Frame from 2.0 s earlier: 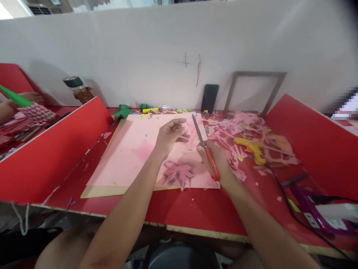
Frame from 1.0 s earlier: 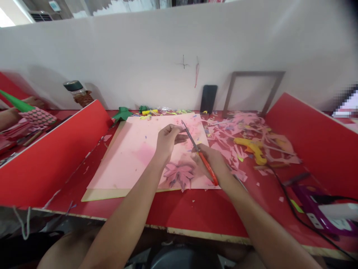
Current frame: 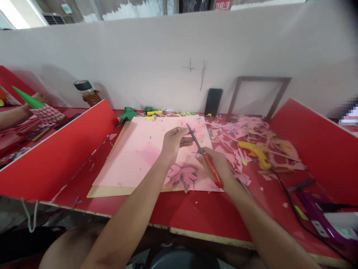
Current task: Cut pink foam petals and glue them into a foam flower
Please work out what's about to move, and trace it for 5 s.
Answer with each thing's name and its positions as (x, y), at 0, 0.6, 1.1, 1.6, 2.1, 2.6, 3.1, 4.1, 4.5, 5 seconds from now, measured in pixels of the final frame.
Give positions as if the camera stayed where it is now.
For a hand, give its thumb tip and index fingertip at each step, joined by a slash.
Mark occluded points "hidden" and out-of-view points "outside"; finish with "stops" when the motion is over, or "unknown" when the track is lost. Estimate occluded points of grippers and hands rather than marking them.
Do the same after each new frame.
red and yellow scissors: (202, 152) (205, 150) (206, 149) (215, 146) (223, 143) (212, 145) (202, 154) (202, 154) (203, 152) (205, 150)
pink foam petal cutout: (187, 132) (186, 132) (188, 133) (200, 147) (205, 150) (196, 137) (186, 130) (186, 131) (186, 132) (190, 130)
left hand: (190, 129)/(187, 133) (189, 128)/(186, 130) (189, 129)/(185, 133) (199, 148)/(196, 151) (206, 151)/(203, 154) (199, 137)/(197, 141) (187, 133)/(186, 134) (190, 131)/(187, 134) (189, 129)/(184, 132) (190, 132)/(192, 127)
right hand: (194, 154)/(198, 159) (198, 151)/(200, 155) (197, 153)/(200, 153) (203, 147)/(207, 146) (208, 146)/(215, 142) (203, 149)/(205, 150) (193, 160)/(194, 158) (194, 158)/(197, 161) (196, 156)/(199, 157) (196, 153)/(199, 155)

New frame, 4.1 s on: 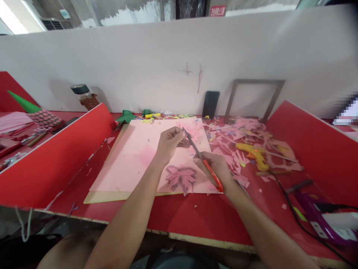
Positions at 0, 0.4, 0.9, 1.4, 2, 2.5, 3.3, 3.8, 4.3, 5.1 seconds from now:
pink foam petal cutout: (184, 134) (184, 135) (188, 133) (187, 134) (184, 134) (184, 134) (184, 134) (185, 134) (185, 134) (197, 144)
left hand: (188, 134)/(184, 137) (186, 132)/(182, 135) (188, 135)/(189, 129) (191, 133)/(189, 130) (186, 134)/(181, 135) (187, 130)/(186, 132) (186, 131)/(181, 137) (187, 130)/(182, 137) (187, 130)/(182, 136) (200, 142)/(195, 144)
right hand: (192, 161)/(196, 163) (194, 158)/(197, 159) (195, 156)/(198, 158) (194, 158)/(196, 156) (195, 157)/(196, 156) (196, 157)/(196, 156) (196, 160)/(197, 160) (197, 158)/(199, 161) (197, 157)/(199, 161) (203, 149)/(200, 152)

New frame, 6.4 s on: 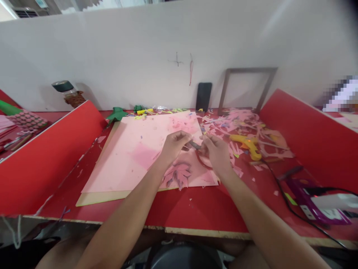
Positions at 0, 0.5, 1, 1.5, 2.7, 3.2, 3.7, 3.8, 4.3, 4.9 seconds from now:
pink foam petal cutout: (196, 137) (195, 136) (194, 135) (192, 137) (189, 133) (193, 136) (195, 139) (196, 139) (197, 138) (197, 143)
left hand: (194, 136)/(191, 140) (189, 131)/(187, 138) (176, 136)/(177, 132) (183, 141)/(186, 142) (179, 127)/(180, 130) (193, 144)/(195, 127) (187, 145)/(190, 141) (185, 143)/(188, 142) (191, 144)/(190, 140) (195, 139)/(196, 138)
right hand: (203, 137)/(199, 140) (204, 137)/(204, 143) (209, 134)/(210, 142) (204, 137)/(204, 144) (199, 141)/(199, 145) (197, 141)/(195, 144) (205, 134)/(205, 139) (208, 133)/(210, 138) (211, 133)/(213, 136) (200, 144)/(203, 148)

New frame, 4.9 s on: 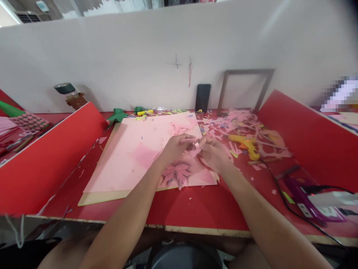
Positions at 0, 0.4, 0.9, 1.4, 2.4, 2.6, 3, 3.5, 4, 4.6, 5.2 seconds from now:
pink foam petal cutout: (196, 143) (181, 135) (160, 122) (165, 120) (170, 119) stops
left hand: (195, 139)/(195, 138) (161, 123)/(161, 124) (142, 124)/(143, 127) (154, 125)/(153, 120) (188, 137)/(188, 136) (186, 134)/(189, 135) (188, 135)/(191, 139) (188, 135)/(189, 140) (190, 136)/(190, 140) (189, 136)/(190, 142) (194, 137)/(190, 144)
right hand: (199, 145)/(202, 148) (200, 143)/(205, 147) (170, 109)/(177, 114) (176, 106)/(182, 104) (197, 135)/(197, 139) (197, 136)/(196, 140) (196, 138)/(196, 142) (199, 137)/(197, 134) (195, 137)/(195, 141) stops

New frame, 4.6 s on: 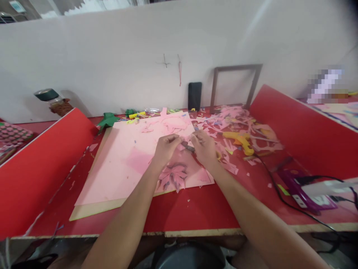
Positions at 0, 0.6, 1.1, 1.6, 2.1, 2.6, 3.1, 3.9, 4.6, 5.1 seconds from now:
red and yellow scissors: (190, 149) (190, 149) (190, 149) (190, 149) (190, 149) (195, 151) (197, 134) (191, 142) (186, 145) (184, 146)
folded pink foam strip: (186, 137) (186, 138) (186, 136) (182, 135) (176, 139) (156, 134) (153, 131) (155, 131) stops
left hand: (183, 137)/(184, 144) (188, 138)/(184, 146) (184, 138)/(185, 144) (189, 137)/(186, 135) (184, 136)/(186, 139) (165, 127)/(166, 131) (163, 125)/(163, 129) (168, 127)/(167, 131) stops
right hand: (191, 136)/(190, 141) (190, 137)/(190, 141) (189, 140)/(190, 143) (194, 133)/(193, 138) (187, 137)/(187, 141) (198, 157)/(196, 149) (188, 141)/(191, 133) (184, 141)/(186, 141) (180, 151)/(185, 149) (178, 155)/(184, 153)

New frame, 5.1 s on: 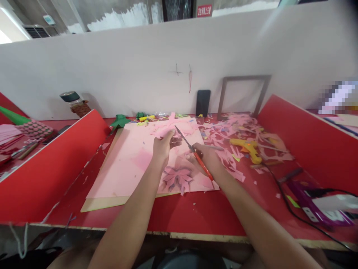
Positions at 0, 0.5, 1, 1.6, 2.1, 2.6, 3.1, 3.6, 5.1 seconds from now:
red and yellow scissors: (192, 149) (192, 149) (194, 152) (195, 154) (195, 154) (197, 154) (199, 148) (212, 140) (225, 133)
folded pink foam strip: (166, 132) (166, 132) (165, 135) (167, 138) (168, 138) (168, 137) (167, 136) (183, 139) (189, 144)
left hand: (177, 129)/(175, 133) (177, 131)/(175, 134) (175, 136)/(173, 138) (177, 140)/(177, 139) (178, 141)/(178, 141) (178, 140)/(177, 142) (176, 139)/(177, 140) (194, 143)/(194, 144) (190, 139)/(190, 144)
right hand: (186, 158)/(192, 156) (185, 156)/(190, 153) (190, 160)/(191, 156) (189, 160)/(192, 161) (190, 161)/(191, 159) (191, 160)/(192, 159) (191, 155)/(196, 154) (194, 141)/(200, 136) (208, 135)/(216, 129)

